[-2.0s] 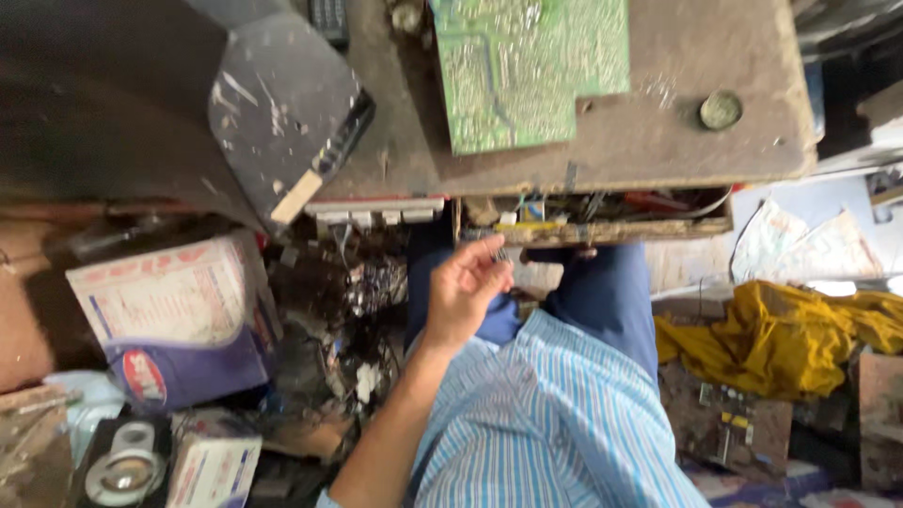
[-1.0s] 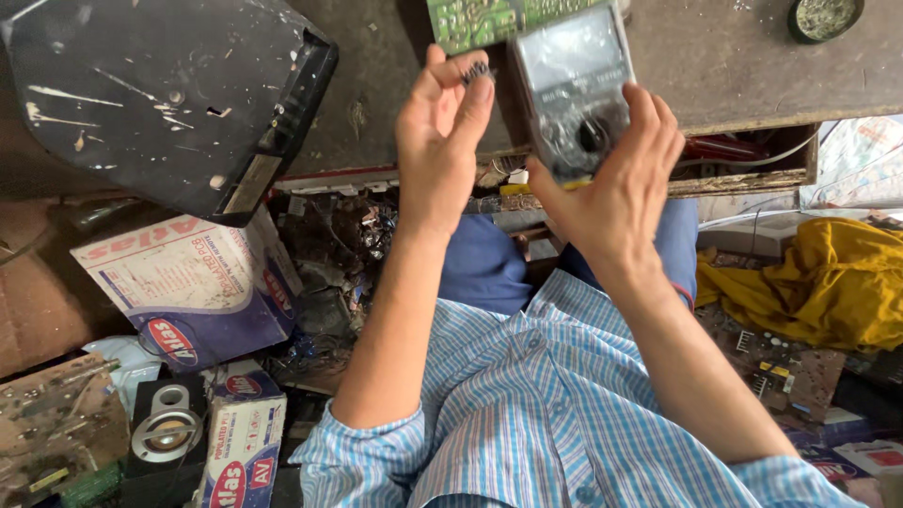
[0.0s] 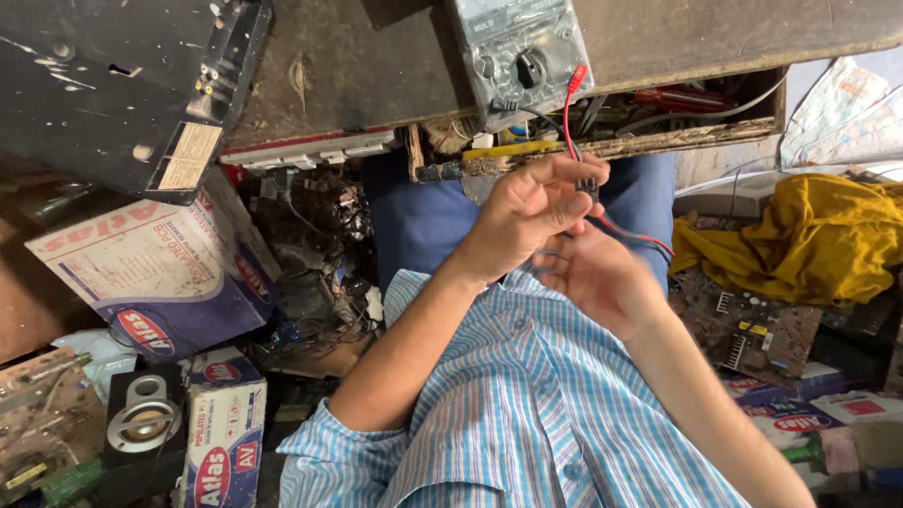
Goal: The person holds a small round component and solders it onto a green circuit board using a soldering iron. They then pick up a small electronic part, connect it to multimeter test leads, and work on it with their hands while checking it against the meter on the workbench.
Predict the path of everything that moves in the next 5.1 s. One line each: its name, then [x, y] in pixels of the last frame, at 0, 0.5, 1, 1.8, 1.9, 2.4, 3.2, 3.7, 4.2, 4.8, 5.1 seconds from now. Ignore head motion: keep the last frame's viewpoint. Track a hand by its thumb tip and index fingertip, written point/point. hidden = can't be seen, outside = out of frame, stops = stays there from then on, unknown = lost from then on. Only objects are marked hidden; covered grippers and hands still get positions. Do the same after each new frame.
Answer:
small black and blue electronic component: [588, 188] [563, 192] [555, 193] [523, 149] [527, 152] [537, 154] [478, 128] [476, 129] [471, 140] [461, 115] [468, 127]
black test probe: hidden hidden hidden [599, 147] [595, 145] [600, 134] [611, 106] [591, 121] [597, 110] [552, 163] [549, 168]
red test lead: [600, 219] [672, 218] [690, 222] [542, 223] [542, 222] [542, 229] [543, 249] [530, 228] [560, 221] [522, 192] [523, 193]
left hand: [579, 202]/[591, 180] [560, 208]/[575, 186] [550, 209]/[563, 187] [534, 166]/[527, 128] [534, 169]/[530, 136] [539, 181]/[542, 165] [482, 144]/[475, 108] [478, 144]/[477, 110] [478, 154]/[462, 115] [471, 132]/[467, 92] [472, 143]/[469, 100]
right hand: [593, 227]/[549, 230] outside/[898, 198] outside/[878, 225] [560, 181]/[556, 168] [558, 180]/[555, 167] [557, 167]/[553, 149] [597, 182]/[589, 101] [608, 165]/[587, 151] [636, 155]/[607, 146] [576, 185]/[559, 200] [574, 185]/[557, 202]

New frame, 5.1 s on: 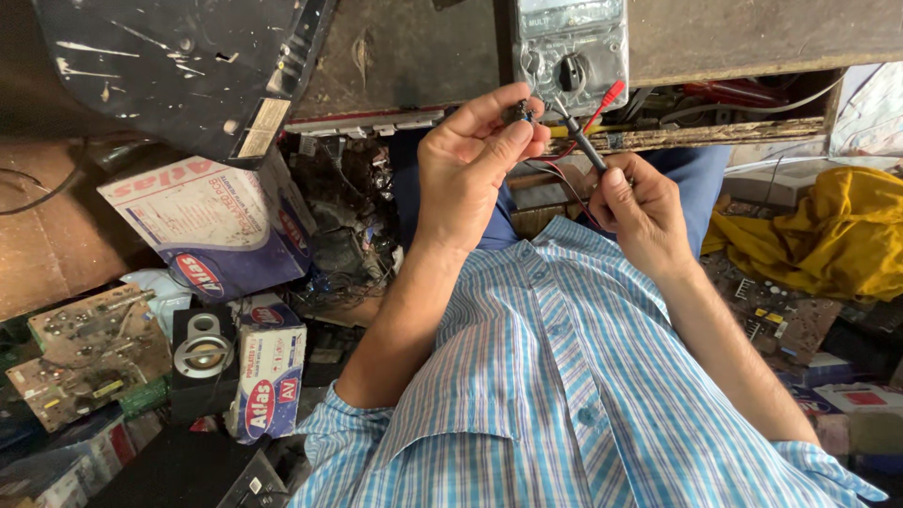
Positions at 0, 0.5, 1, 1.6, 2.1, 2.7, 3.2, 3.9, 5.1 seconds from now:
small black and blue electronic component: [518, 113] [523, 118] [534, 131] [543, 141] [544, 144] [549, 148] [543, 146] [557, 148] [543, 145]
black test probe: [590, 152] [576, 164] [562, 148] [567, 176] [566, 171] hidden hidden hidden [595, 203]
red test lead: [562, 175] [559, 176] [586, 208] [567, 173] [573, 160] [564, 199] [566, 198] [569, 196] [600, 214]
left hand: [521, 128]/[522, 86] [529, 131]/[530, 91] [540, 146]/[540, 108] [551, 156]/[549, 116] [549, 159]/[549, 120] [553, 160]/[553, 124] [548, 159]/[550, 121] [560, 162]/[563, 124] [541, 158]/[544, 119]
right hand: [612, 172]/[594, 185] [600, 179]/[581, 193] [681, 155]/[660, 138] [573, 174]/[584, 166] [565, 172]/[576, 164] [596, 157]/[604, 155] [572, 175]/[584, 170] [580, 170]/[591, 169] [565, 216]/[569, 205]

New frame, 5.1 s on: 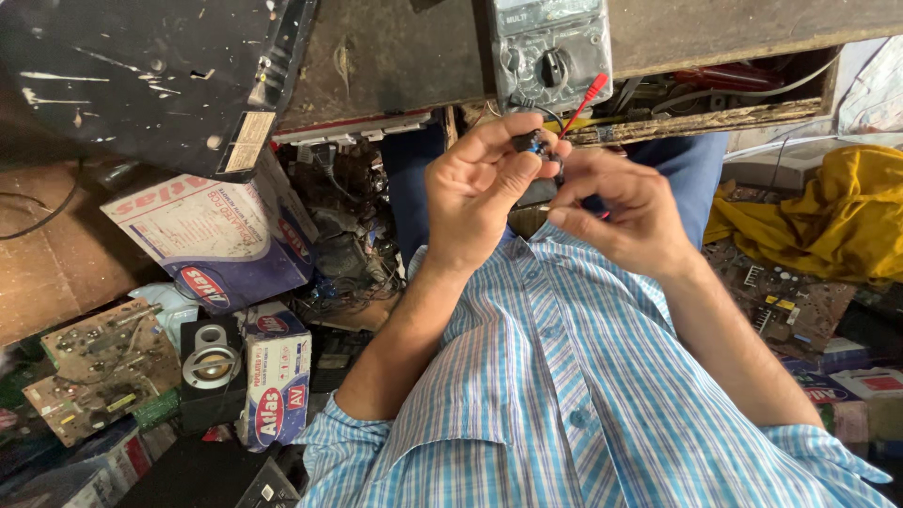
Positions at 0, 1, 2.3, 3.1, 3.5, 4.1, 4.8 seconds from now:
small black and blue electronic component: [529, 143] [418, 44] stops
black test probe: [586, 199] [578, 187] hidden [587, 161] [569, 169] [571, 178] [558, 170]
red test lead: [593, 209] [586, 104] [540, 209] [547, 187] [561, 137] [568, 127] [540, 174]
left hand: [528, 156]/[529, 117] [562, 138]/[577, 116] [514, 155]/[509, 161] [530, 148]/[532, 130] [536, 150]/[535, 141] [531, 150]/[531, 147] [506, 144]/[513, 141]
right hand: [557, 213]/[561, 201] [562, 195]/[562, 185] [532, 131]/[533, 103] [583, 161]/[577, 152] [563, 165]/[563, 163] [548, 189]/[560, 145] [567, 179]/[569, 175]

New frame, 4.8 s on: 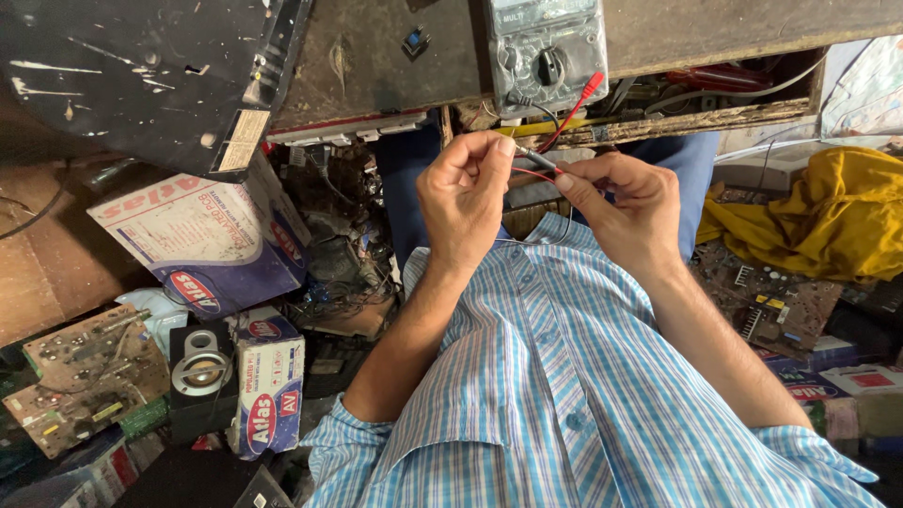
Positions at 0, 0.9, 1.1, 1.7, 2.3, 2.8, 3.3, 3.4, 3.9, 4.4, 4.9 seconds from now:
small black and blue electronic component: [415, 41] [415, 41] [415, 41] [415, 41] [451, 43] [512, 116] [517, 122] [518, 123] [517, 130] [523, 141] [528, 144]
black test probe: [553, 169] hidden hidden [555, 172] [574, 166] [573, 158] [568, 163] [567, 164] [564, 176] [557, 171] [558, 180]
red test lead: [536, 174] [559, 133] [558, 134] [561, 134] [553, 168] [553, 163] [557, 172] [556, 171] [561, 136] [572, 155] [572, 153]
left hand: [503, 143]/[509, 141] [541, 156]/[534, 153] [547, 156]/[542, 152] [536, 143]/[534, 132] [461, 57]/[453, 37] [515, 130]/[512, 94] [524, 136]/[523, 101] [523, 136]/[522, 101] [525, 143]/[524, 111] [531, 155]/[528, 123] [536, 157]/[532, 126]
right hand: [563, 179]/[565, 174] [555, 176]/[557, 155] [557, 174]/[557, 160] [554, 205]/[552, 193] [573, 200]/[574, 194] [570, 191]/[574, 184] [565, 192]/[569, 183] [564, 194]/[567, 184] [569, 179]/[573, 174] [554, 172]/[560, 162] [553, 167]/[559, 159]

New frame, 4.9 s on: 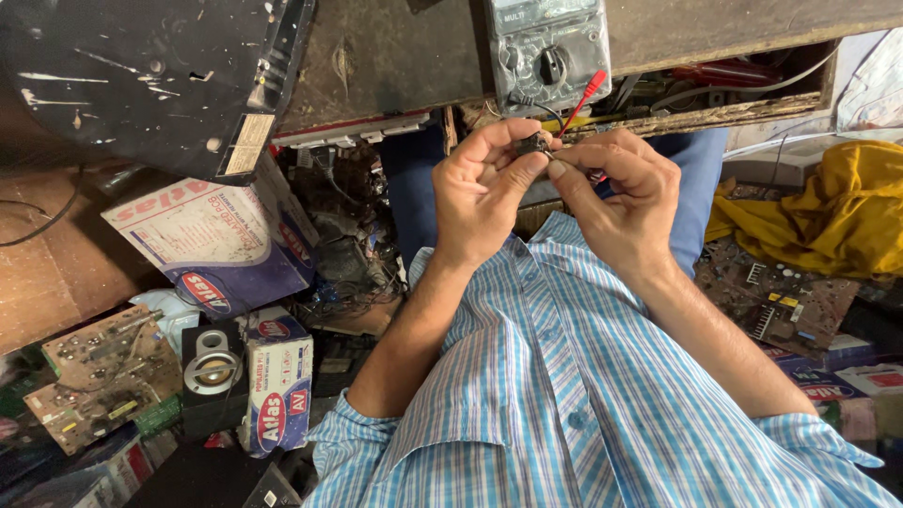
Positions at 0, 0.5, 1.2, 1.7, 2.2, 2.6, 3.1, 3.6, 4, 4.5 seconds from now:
red test lead: [576, 152] [575, 126] [567, 133] stops
right hand: [556, 166]/[563, 158] [596, 139]/[598, 141] [558, 166]/[566, 163] [576, 159]/[583, 158] [557, 165]/[563, 153] [564, 162]/[572, 156] [568, 162]/[575, 157] [562, 167]/[573, 167] [577, 164]/[584, 160] [571, 199]/[583, 159]

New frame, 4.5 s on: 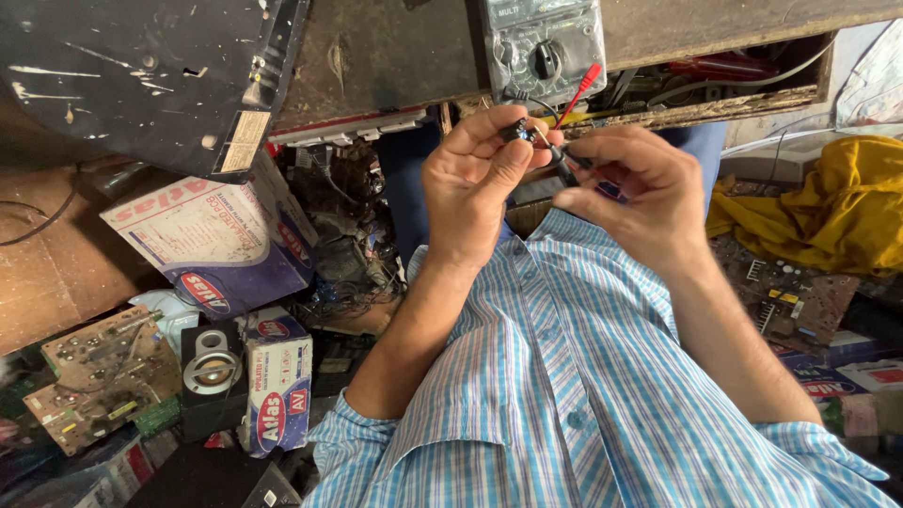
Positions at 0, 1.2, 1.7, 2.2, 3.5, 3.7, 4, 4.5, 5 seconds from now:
black test probe: [566, 172] [598, 133] [596, 133] [612, 135] [578, 165] [578, 166] [582, 179] [594, 169] [588, 180]
red test lead: [563, 127] [556, 147] [556, 147] [569, 161] [552, 135] [552, 134] [551, 136] [552, 161] [548, 140]
right hand: [567, 194]/[580, 154] [580, 154]/[583, 131] [578, 156]/[582, 131] [593, 147]/[598, 128] [568, 169]/[572, 142] [567, 169]/[573, 144] [563, 173]/[569, 154] [573, 166]/[583, 148] [564, 177]/[575, 156]

